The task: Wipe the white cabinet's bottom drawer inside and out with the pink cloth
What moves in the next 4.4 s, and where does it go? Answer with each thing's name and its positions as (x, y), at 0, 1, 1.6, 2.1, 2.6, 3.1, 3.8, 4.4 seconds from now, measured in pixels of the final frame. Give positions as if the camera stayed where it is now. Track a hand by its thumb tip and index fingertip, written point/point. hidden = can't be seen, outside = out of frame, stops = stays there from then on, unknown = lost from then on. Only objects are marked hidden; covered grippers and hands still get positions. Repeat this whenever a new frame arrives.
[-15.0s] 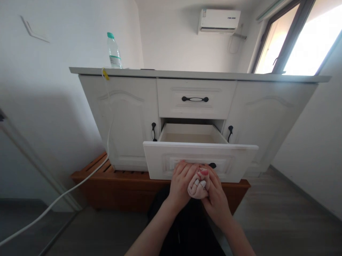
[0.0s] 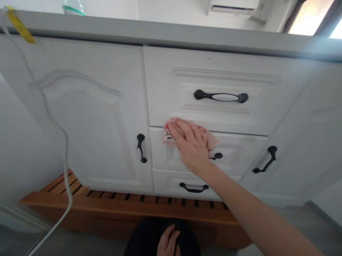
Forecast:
pink cloth: (188, 133) (220, 155) (205, 189) (165, 152) (180, 167) (227, 170) (237, 182) (248, 252)
left hand: (171, 244)/(177, 232) (168, 239)/(170, 227) (169, 239)/(171, 227) (168, 240)/(170, 226) (167, 240)/(170, 226) (167, 240)/(169, 227) (193, 206)/(200, 189) (193, 206)/(198, 189)
right hand: (182, 141)/(170, 125) (220, 162)/(207, 150) (217, 190)/(205, 177) (158, 159)/(143, 150) (181, 173)/(164, 174) (225, 175)/(211, 175) (239, 185)/(224, 177) outside/(248, 236)

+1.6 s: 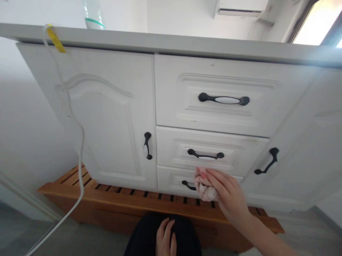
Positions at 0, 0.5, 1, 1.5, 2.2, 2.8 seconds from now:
pink cloth: (206, 185) (169, 150) (183, 164) (229, 170) (238, 181) (246, 248)
left hand: (171, 234)/(173, 222) (169, 234)/(171, 222) (169, 234)/(171, 222) (169, 234)/(171, 222) (194, 203)/(201, 187) (194, 202)/(200, 187)
right hand: (218, 186)/(206, 174) (162, 156)/(150, 147) (183, 170)/(168, 170) (226, 174)/(213, 173) (240, 185)/(225, 176) (247, 255)/(247, 233)

